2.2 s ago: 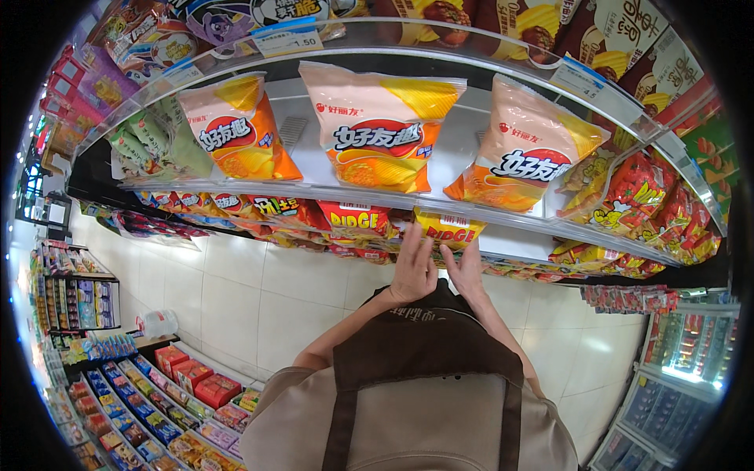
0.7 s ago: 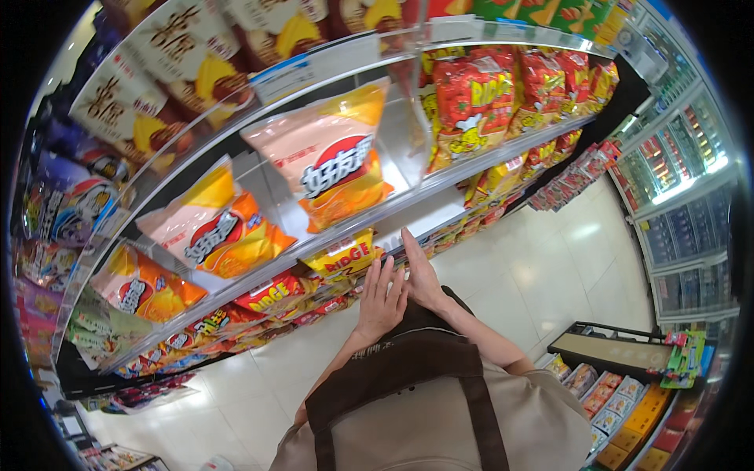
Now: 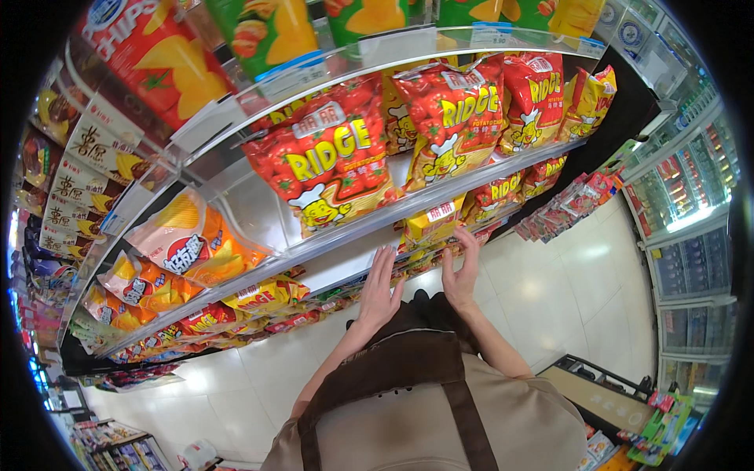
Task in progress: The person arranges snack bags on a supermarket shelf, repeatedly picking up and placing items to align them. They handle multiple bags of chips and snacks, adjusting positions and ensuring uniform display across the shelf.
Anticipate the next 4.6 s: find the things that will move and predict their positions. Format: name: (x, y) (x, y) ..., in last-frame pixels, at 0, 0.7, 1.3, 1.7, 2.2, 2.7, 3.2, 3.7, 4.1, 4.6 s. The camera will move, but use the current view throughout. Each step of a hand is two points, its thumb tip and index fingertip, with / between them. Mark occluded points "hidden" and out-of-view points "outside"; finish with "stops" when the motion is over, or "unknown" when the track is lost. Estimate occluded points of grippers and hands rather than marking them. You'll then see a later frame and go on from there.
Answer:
yellow Ridge chip bag: (432, 224) (418, 235) hidden hidden hidden hidden hidden hidden hidden hidden
yellow Ridge chip bag: hidden hidden hidden hidden hidden hidden hidden hidden (411, 236) (366, 255)
left hand: (402, 281)/(392, 252) (406, 263)/(387, 241) (333, 265)/(325, 259) (324, 255)/(322, 258) (327, 252)/(325, 256) (353, 258)/(348, 249) (406, 235)/(398, 224) (406, 231)/(398, 223) (391, 241)/(381, 232) (350, 266)/(336, 253)
right hand: (447, 253)/(457, 231) (433, 255)/(441, 227) (366, 252)/(364, 240) (360, 240)/(356, 230) (359, 236)/(357, 225) (393, 248)/(392, 235) (446, 220)/(457, 198) (438, 219)/(443, 206) (423, 231)/(427, 216) (384, 251)/(386, 232)

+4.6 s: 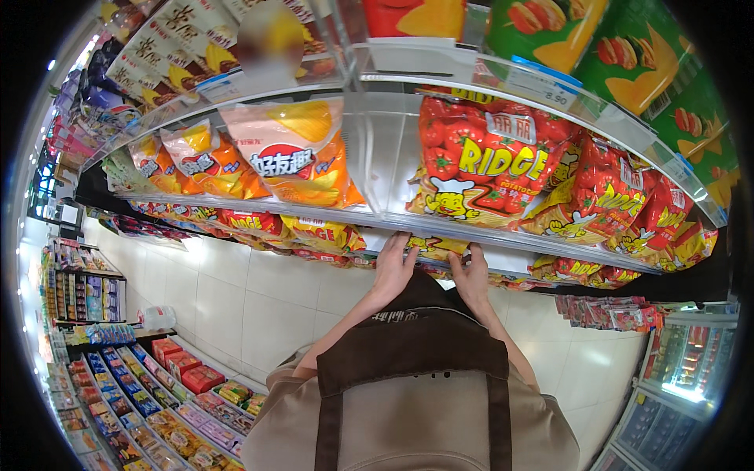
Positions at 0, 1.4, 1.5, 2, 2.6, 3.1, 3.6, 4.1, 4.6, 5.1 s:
yellow Ridge chip bag: hidden hidden hidden hidden hidden (487, 247) (485, 255) (461, 261) (411, 243) (404, 240)
left hand: (416, 248)/(411, 229) (392, 228)/(385, 217) (391, 230)/(383, 216) (408, 255)/(397, 235) (478, 229)/(477, 215) (471, 235)/(462, 225) (472, 242)/(462, 231) (434, 271)/(427, 244) (390, 257)/(378, 235) (385, 249)/(373, 230)
right hand: (453, 253)/(465, 238) (425, 233)/(431, 226) (424, 236)/(428, 226) (465, 246)/(473, 234) (498, 233)/(501, 225) (508, 244)/(511, 239) (505, 251)/(514, 241) (468, 281)/(483, 259) (427, 262)/(441, 240) (421, 256)/(431, 243)

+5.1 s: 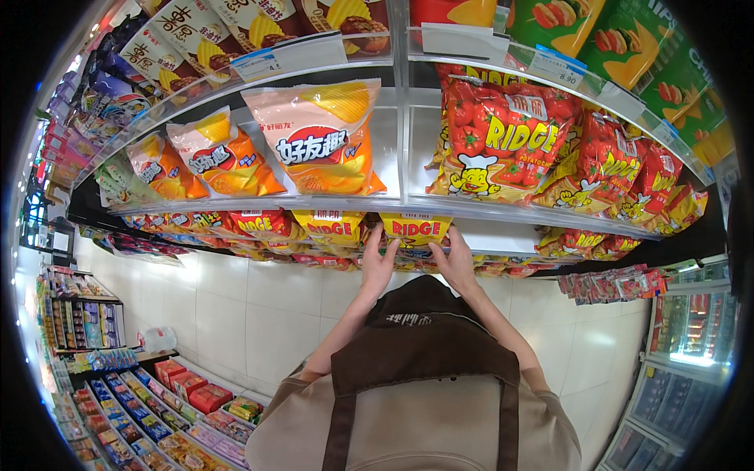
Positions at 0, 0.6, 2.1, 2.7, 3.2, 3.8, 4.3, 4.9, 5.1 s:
yellow Ridge chip bag: (415, 231) (416, 231) (398, 238) stops
red tomato Ridge chip bag: (571, 243) (571, 243) (565, 248) (544, 245) hidden hidden hidden hidden hidden
left hand: (396, 242)/(381, 224) (395, 244)/(378, 222) (546, 258)/(540, 239) (525, 255)/(519, 237) (464, 233)/(455, 227) (462, 226)/(457, 216) (474, 230)/(469, 217) (531, 250)/(523, 233) (542, 242)/(535, 228)
right hand: (433, 244)/(442, 231) (432, 248)/(444, 230) (573, 268)/(573, 261) (553, 268)/(553, 257) (505, 241)/(507, 224) (491, 232)/(490, 215) (502, 232)/(504, 221) (576, 241)/(585, 229) (570, 239)/(575, 229)

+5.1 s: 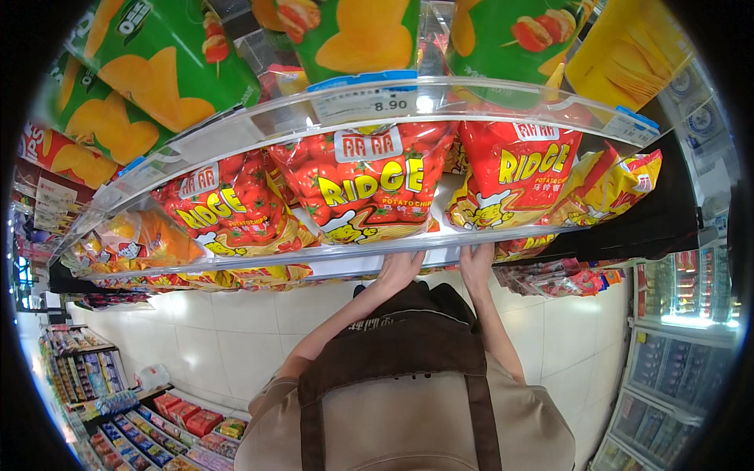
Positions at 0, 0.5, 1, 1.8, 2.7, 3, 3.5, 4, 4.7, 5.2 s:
red tomato Ridge chip bag: hidden (437, 253) (409, 262) (353, 258) hidden hidden hidden hidden hidden hidden
red tomato Ridge chip bag: hidden hidden hidden hidden hidden hidden hidden hidden (431, 260) (411, 269)
left hand: (426, 251)/(418, 235) (418, 253)/(412, 238) (389, 269)/(380, 255) (337, 263)/(322, 247) (334, 261)/(317, 244) (361, 275)/(354, 257) (419, 239)/(415, 227) (416, 241)/(411, 230) (414, 258)/(403, 241) (390, 290)/(381, 255)
right hand: (466, 240)/(475, 226) (456, 245)/(462, 240) (433, 255)/(441, 242) (373, 258)/(380, 244) (379, 255)/(382, 241) (419, 248)/(425, 234) (437, 226)/(447, 208) (442, 238)/(448, 225) (445, 254)/(461, 234) (422, 285)/(444, 255)

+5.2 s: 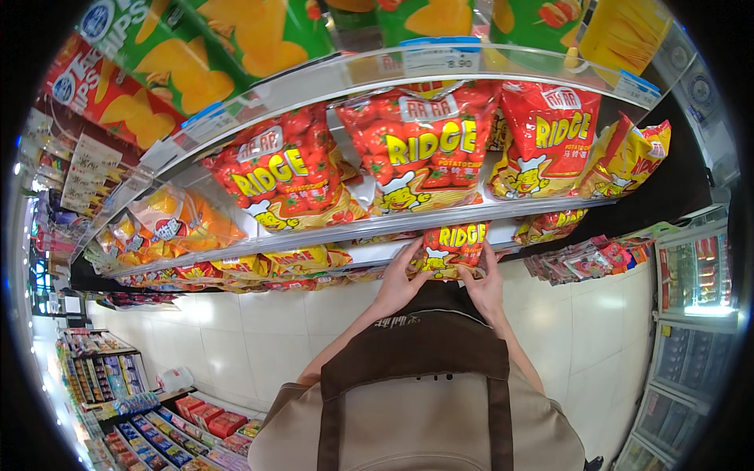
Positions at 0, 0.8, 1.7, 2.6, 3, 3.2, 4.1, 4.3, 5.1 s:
red tomato Ridge chip bag: (452, 248) (378, 248) stops
left hand: (430, 274)/(421, 239) (369, 267)/(351, 244) (366, 262)/(345, 243) (435, 288)/(440, 280) (489, 269)/(501, 255) (500, 267)/(517, 250) (451, 242)/(439, 228) (441, 226)/(439, 214) (456, 219)/(447, 205)
right hand: (461, 268)/(480, 238) (401, 258)/(413, 230) (401, 256)/(409, 232) (487, 256)/(496, 236) (553, 240)/(572, 230) (567, 231)/(576, 225) (482, 231)/(489, 215) (468, 229)/(472, 214) (466, 220)/(468, 202)

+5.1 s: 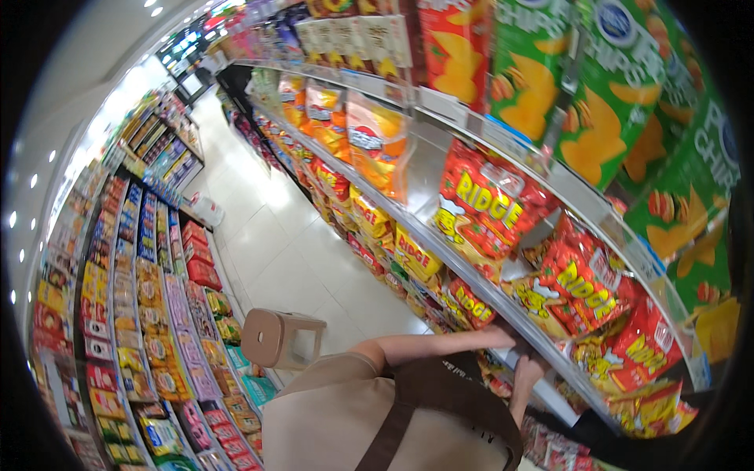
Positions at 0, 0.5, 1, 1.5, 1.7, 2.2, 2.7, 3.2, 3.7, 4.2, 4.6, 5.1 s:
red Ridge chip bag: hidden hidden hidden hidden hidden (541, 392) (525, 372) (508, 348) hidden hidden hidden hidden
left hand: (525, 341)/(529, 326) (526, 341)/(534, 327) (535, 372)/(538, 362) (549, 386)/(550, 380) (552, 390)/(550, 386) (545, 383)/(535, 385) (519, 370)/(524, 350) (502, 343)/(507, 321) (508, 336)/(511, 315) (510, 338)/(511, 316) (513, 367)/(529, 348) (554, 374)/(560, 361)
right hand: (528, 348)/(541, 338) (531, 345)/(542, 338) (570, 393)/(584, 401) (578, 396)/(586, 403) (575, 395)/(579, 400) (563, 392)/(567, 390) (550, 380)/(558, 378) (518, 357)/(536, 352) (521, 348)/(532, 343) (522, 352)/(532, 347) (544, 372)/(558, 369) (571, 372)/(582, 371)

